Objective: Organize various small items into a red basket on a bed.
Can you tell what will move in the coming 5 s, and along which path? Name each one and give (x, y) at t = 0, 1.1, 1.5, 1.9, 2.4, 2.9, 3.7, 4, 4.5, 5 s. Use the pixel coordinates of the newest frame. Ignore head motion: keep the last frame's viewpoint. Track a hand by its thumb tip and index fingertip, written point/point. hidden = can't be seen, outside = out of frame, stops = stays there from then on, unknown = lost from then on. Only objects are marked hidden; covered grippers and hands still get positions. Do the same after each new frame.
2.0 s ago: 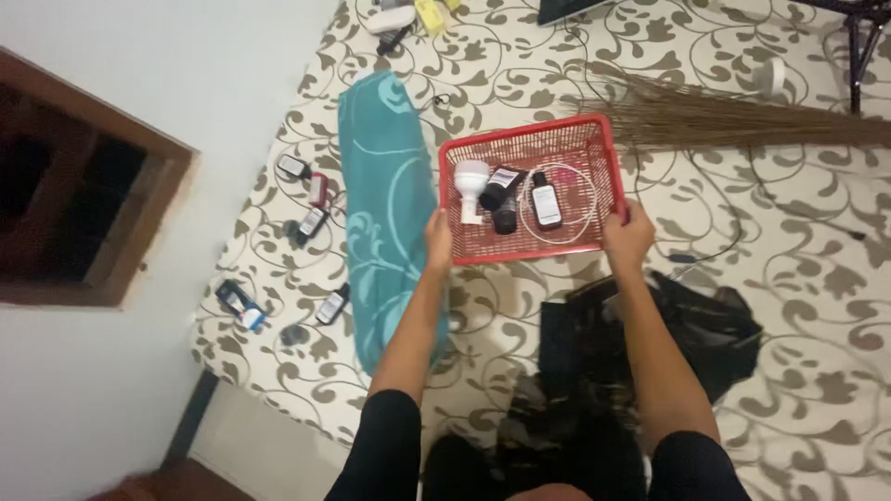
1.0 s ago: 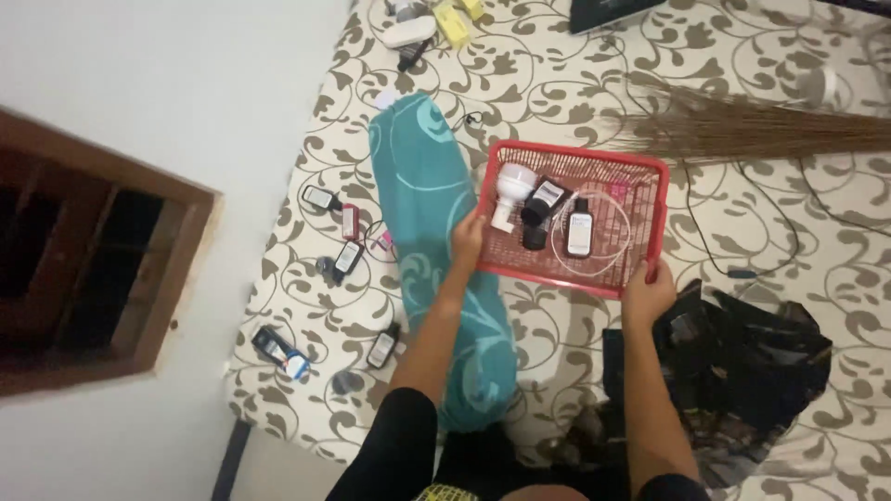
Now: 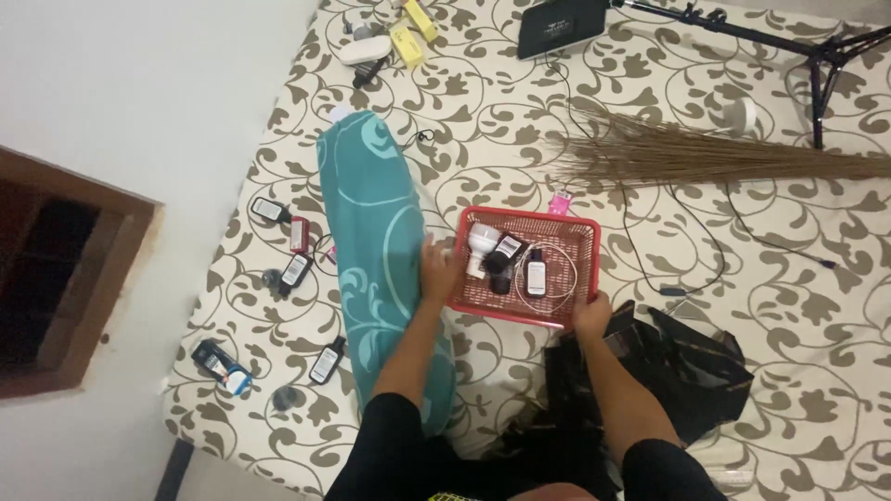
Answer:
red plastic basket: (526, 267) (522, 315) stops
teal bolster pillow: (381, 264) (536, 301) (633, 281) (608, 248) (635, 302) stops
dark bottle with white label: (327, 362) (327, 362) (327, 362) (327, 362) (327, 362) (327, 362) (327, 362) (327, 362) (366, 381) (460, 431)
dark patterned cloth: (647, 383) (647, 383) (647, 383) (647, 383) (647, 383) (647, 383) (647, 383) (647, 383) (647, 383) (662, 356)
left hand: (452, 248)/(446, 236) (469, 302)/(500, 282) (513, 265)/(559, 249) (510, 258)/(516, 236) (465, 256)/(476, 251) (464, 261)/(471, 253) (466, 293)/(471, 282) (418, 304)/(408, 294) (379, 325)/(355, 307) (459, 310)/(471, 309)
right hand: (579, 288)/(590, 288) (624, 297)/(572, 246) (660, 284)/(604, 259) (615, 272)/(607, 263) (594, 297)/(601, 288) (554, 269)/(556, 257) (528, 306)/(526, 297) (524, 309)/(520, 299) (513, 322)/(508, 310) (553, 347)/(582, 330)

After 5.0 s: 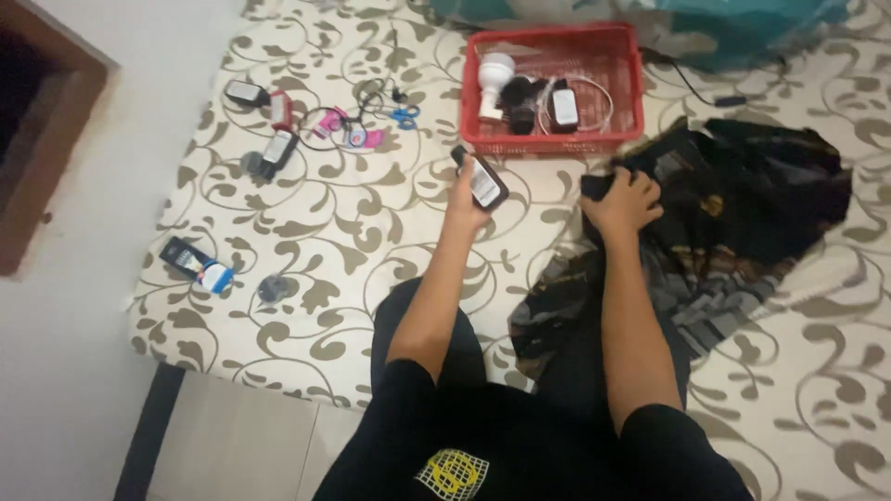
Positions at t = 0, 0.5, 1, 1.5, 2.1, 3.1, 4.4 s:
dark bottle with white label: (482, 181) (490, 179) (515, 186) hidden hidden hidden hidden
dark patterned cloth: (703, 230) (680, 238) (654, 239) (671, 230) (675, 239) (681, 233) (661, 229)
left hand: (469, 152)/(482, 157) (472, 158)/(499, 161) (509, 176)/(531, 171) (535, 187)/(546, 184) (526, 181)/(532, 198) (549, 177)/(540, 162) (539, 175)/(556, 167)
right hand: (579, 194)/(611, 166) (562, 171)/(560, 163) (520, 192)/(534, 162) (564, 184)/(574, 159) (552, 178)/(564, 156) (562, 183)/(537, 174) (535, 171)/(531, 141)

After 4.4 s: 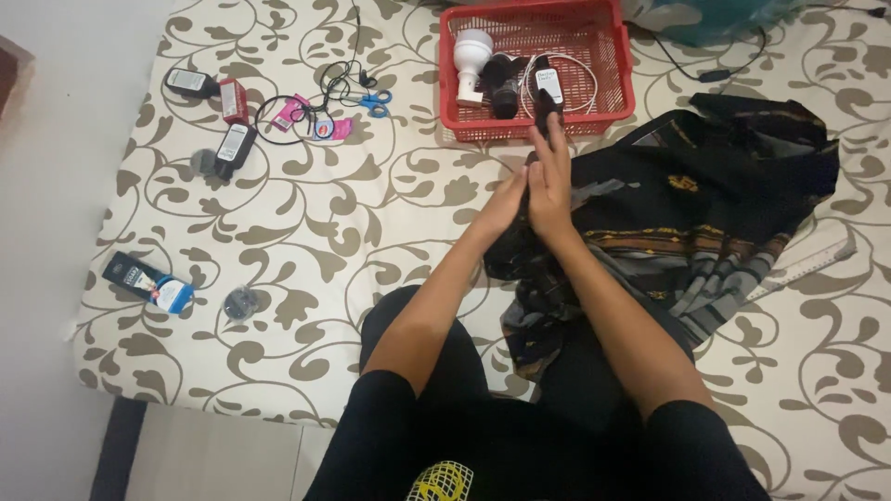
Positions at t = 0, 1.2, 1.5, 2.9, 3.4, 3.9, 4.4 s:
left hand: (523, 167)/(536, 159) (500, 146)/(505, 147) (518, 161)/(520, 138) (493, 163)/(494, 146) (480, 153)/(505, 151) (479, 160)/(484, 155) (471, 157)/(473, 144)
right hand: (530, 163)/(522, 132) (523, 170)/(515, 142) (547, 164)/(545, 128) (499, 174)/(499, 136) (498, 182)/(513, 139) (481, 196)/(491, 152) (484, 195)/(478, 160)

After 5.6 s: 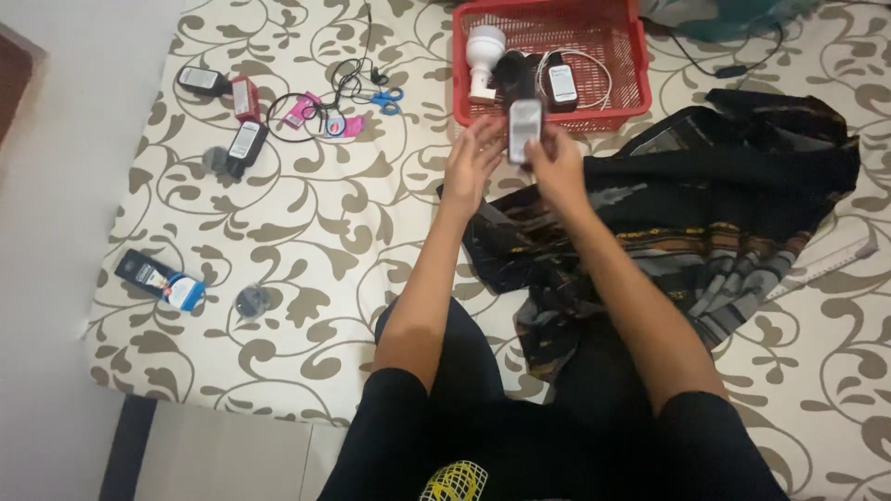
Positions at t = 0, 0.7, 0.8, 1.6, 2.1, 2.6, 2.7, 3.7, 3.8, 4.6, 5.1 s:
dark bottle with white label: (525, 132) (550, 76) (544, 121) stops
dark bottle with white label: (245, 145) (245, 145) (245, 145) (245, 145) (245, 145) (243, 172) (246, 172) (421, 228) stops
black and blue toiletry pack: (160, 280) (160, 280) (160, 280) (160, 280) (160, 280) (160, 280) (160, 280) (160, 280) (127, 313) (326, 211) (352, 242)
small blue scissors: (384, 100) (384, 100) (384, 100) (384, 100) (384, 100) (384, 100) (384, 100) (384, 100) (387, 141) (371, 172) (442, 218)
black wired earphones: (352, 78) (352, 78) (352, 78) (352, 78) (352, 78) (352, 78) (352, 78) (352, 78) (352, 78) (363, 129) (395, 173)
small clear case with dark contents: (216, 159) (216, 159) (216, 159) (216, 159) (216, 159) (212, 191) (216, 193) (405, 224) stops
left hand: (467, 131)/(486, 116) (492, 136)/(510, 130) (485, 134)/(502, 126) (308, 223)/(315, 213) (269, 217)/(237, 210) (266, 185)/(229, 174) (265, 185)/(216, 169) (213, 226)/(167, 250) (168, 262)/(114, 295) (375, 177)/(361, 151) (427, 205)/(392, 184)
right hand: (530, 139)/(535, 126) (538, 95)/(547, 81) (517, 116)/(522, 105) (380, 244)/(382, 214) (339, 234)/(339, 204) (365, 218)/(367, 189) (370, 216)/(373, 189) (373, 171)/(378, 139) (370, 158)/(379, 126) (386, 178)/(379, 162) (462, 222)/(462, 194)

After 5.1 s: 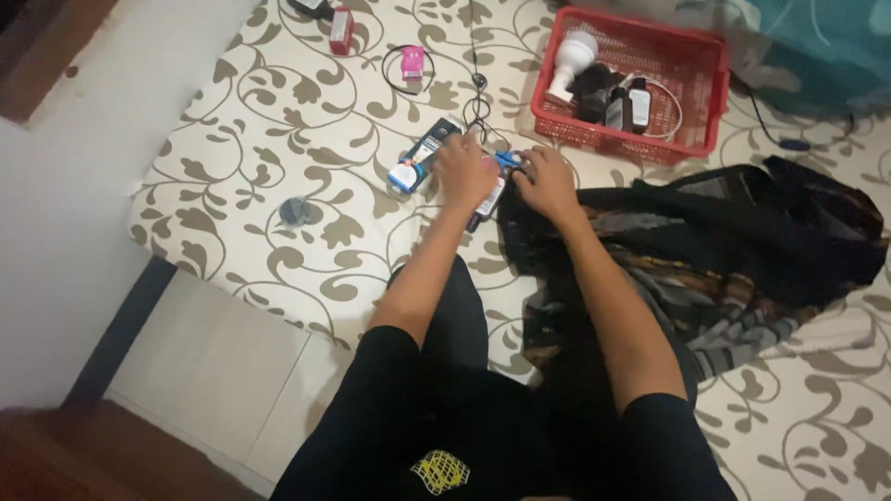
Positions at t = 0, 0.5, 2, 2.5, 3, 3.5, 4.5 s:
dark bottle with white label: (487, 199) (503, 196) (612, 201) (609, 187) (590, 210) (569, 211) hidden
dark patterned cloth: (703, 264) (712, 260) (726, 268) (715, 260) (717, 264) (718, 269) (726, 271)
left hand: (486, 154)/(461, 126) (526, 198)/(515, 162) (619, 173)/(618, 185) (635, 196)/(610, 157) (611, 171)/(622, 151) (580, 178)/(599, 183) (572, 172)/(582, 177)
right hand: (514, 178)/(521, 153) (567, 209)/(576, 201) (653, 182)/(619, 177) (637, 179)/(616, 170) (636, 174)/(609, 160) (608, 180)/(597, 150) (582, 202)/(592, 174)

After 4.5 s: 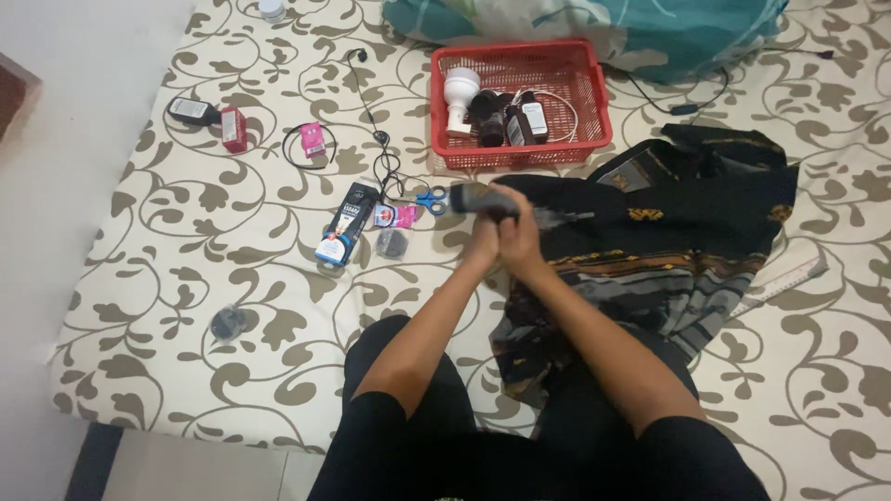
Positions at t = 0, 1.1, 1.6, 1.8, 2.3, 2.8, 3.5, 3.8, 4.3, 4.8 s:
left hand: (492, 200)/(504, 201) (461, 184)/(487, 176) (482, 192)/(504, 184) (505, 203)/(515, 189) (488, 197)/(483, 178) (493, 201)/(490, 189) (489, 202)/(470, 177) (512, 208)/(505, 192) (495, 198)/(506, 179) (504, 206)/(515, 193)
right hand: (503, 225)/(503, 197) (472, 225)/(466, 191) (478, 220)/(476, 182) (510, 199)/(504, 169) (499, 207)/(515, 184) (493, 208)/(503, 181) (491, 204)/(508, 168) (542, 186)/(522, 177) (508, 190)/(520, 157) (512, 190)/(519, 157)

